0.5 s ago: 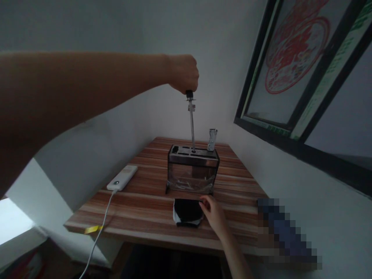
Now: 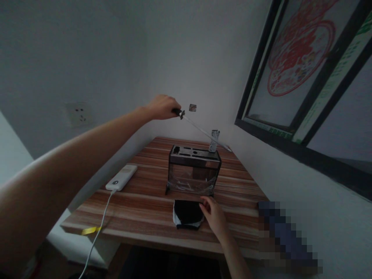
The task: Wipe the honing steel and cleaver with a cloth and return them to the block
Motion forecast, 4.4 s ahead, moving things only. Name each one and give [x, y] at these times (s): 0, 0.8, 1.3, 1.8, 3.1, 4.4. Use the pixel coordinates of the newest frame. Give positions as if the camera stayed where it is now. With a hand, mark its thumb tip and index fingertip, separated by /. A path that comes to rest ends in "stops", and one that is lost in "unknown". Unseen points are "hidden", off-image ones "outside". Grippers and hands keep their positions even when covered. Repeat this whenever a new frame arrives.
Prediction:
honing steel with black handle: [196, 127] [205, 218] [200, 212] [194, 208] [195, 206] [202, 214]
black and white cloth: [189, 214] [189, 211] [191, 216] [191, 218] [190, 223] [187, 219]
left hand: [176, 114]/[175, 114] [177, 233]/[177, 241] [189, 248]/[188, 257] [188, 241]/[182, 254] [186, 244]/[178, 259] [187, 251]/[185, 259]
right hand: [201, 205]/[200, 199] [195, 210]/[197, 204] [201, 214]/[201, 208] [201, 215]/[199, 211] [196, 232]/[192, 215] [182, 232]/[186, 222]

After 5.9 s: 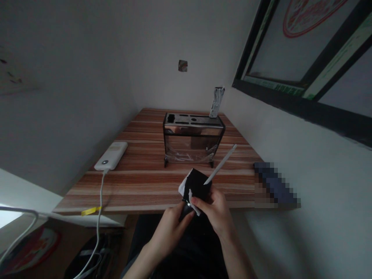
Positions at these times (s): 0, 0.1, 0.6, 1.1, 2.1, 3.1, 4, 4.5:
honing steel with black handle: [208, 181] [210, 181] [208, 193] [211, 188] [209, 168] [207, 165] [211, 169] [211, 172]
black and white cloth: [196, 188] [198, 188] [212, 182] [236, 161] [209, 164] [198, 170] [207, 166] [233, 147]
left hand: [192, 212]/[192, 215] [193, 212]/[192, 214] [196, 219]/[194, 224] [194, 214]/[191, 220] [197, 190]/[197, 191] [195, 190]/[194, 195] [197, 191]/[196, 195] [197, 193]/[198, 193]
right hand: [191, 199]/[194, 189] [193, 197]/[195, 188] [209, 188]/[211, 182] [237, 163]/[238, 160] [204, 168]/[207, 165] [200, 175]/[197, 176] [204, 171]/[206, 165] [232, 150]/[232, 147]

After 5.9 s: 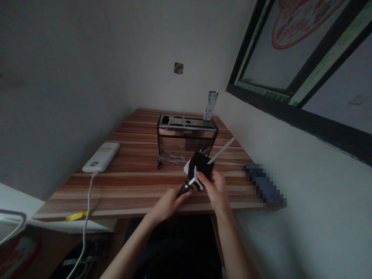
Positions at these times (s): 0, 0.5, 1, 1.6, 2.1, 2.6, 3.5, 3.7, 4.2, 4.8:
honing steel with black handle: [201, 171] [202, 169] [205, 170] [205, 175] [207, 177] [205, 179] [203, 172] [204, 172] [206, 170] [205, 175]
black and white cloth: [199, 168] [193, 173] [196, 173] [218, 158] [238, 148] [238, 151] [194, 174] [194, 174] [198, 171] [226, 151]
right hand: [197, 173]/[197, 172] [189, 182]/[190, 174] [193, 180]/[194, 173] [216, 162]/[216, 160] [240, 150]/[240, 145] [239, 153]/[235, 151] [189, 182]/[191, 175] [190, 183]/[193, 176] [195, 178]/[196, 172] [225, 155]/[225, 153]

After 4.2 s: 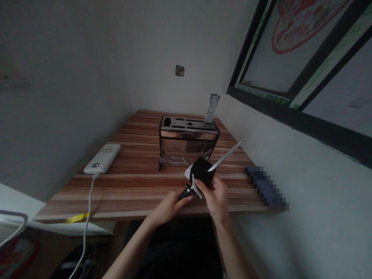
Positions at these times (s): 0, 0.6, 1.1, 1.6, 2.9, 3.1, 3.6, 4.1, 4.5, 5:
black and white cloth: [200, 174] [228, 154] [243, 148] [209, 163] [204, 170] [212, 165] [239, 148] [229, 153] [204, 168] [195, 175]
right hand: [196, 180]/[198, 175] [227, 158]/[227, 155] [245, 149]/[244, 145] [207, 169]/[206, 167] [200, 176]/[202, 170] [209, 170]/[210, 165] [238, 151]/[240, 146] [229, 157]/[227, 156] [202, 173]/[202, 171] [191, 183]/[193, 177]

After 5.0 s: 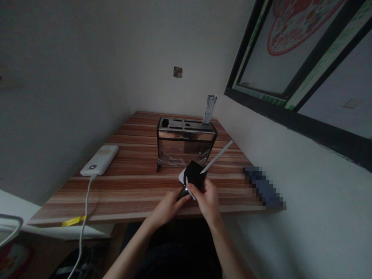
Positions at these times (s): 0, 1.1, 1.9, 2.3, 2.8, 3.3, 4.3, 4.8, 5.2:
black and white cloth: [194, 176] [234, 151] [205, 168] [196, 178] [198, 178] [217, 165] [231, 157] [197, 176] [196, 180]
right hand: [189, 184]/[191, 177] [233, 153]/[233, 151] [203, 173]/[204, 170] [190, 185]/[193, 178] [194, 183]/[196, 178] [214, 169]/[215, 165] [229, 158]/[229, 156] [193, 185]/[195, 179] [192, 188]/[195, 179]

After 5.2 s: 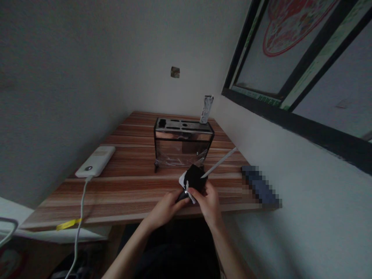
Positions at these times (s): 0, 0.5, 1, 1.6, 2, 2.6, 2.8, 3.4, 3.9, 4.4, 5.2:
black and white cloth: [194, 180] [198, 176] [219, 163] [238, 155] [215, 165] [193, 178] [194, 179] [206, 171] [232, 156] [238, 154] [190, 177]
right hand: [189, 188]/[192, 179] [194, 183]/[196, 178] [217, 166]/[218, 163] [240, 156]/[240, 152] [213, 168]/[214, 166] [187, 186]/[191, 179] [189, 186]/[192, 179] [202, 176]/[204, 171] [230, 158]/[231, 154] [239, 155]/[238, 150] [187, 185]/[189, 176]

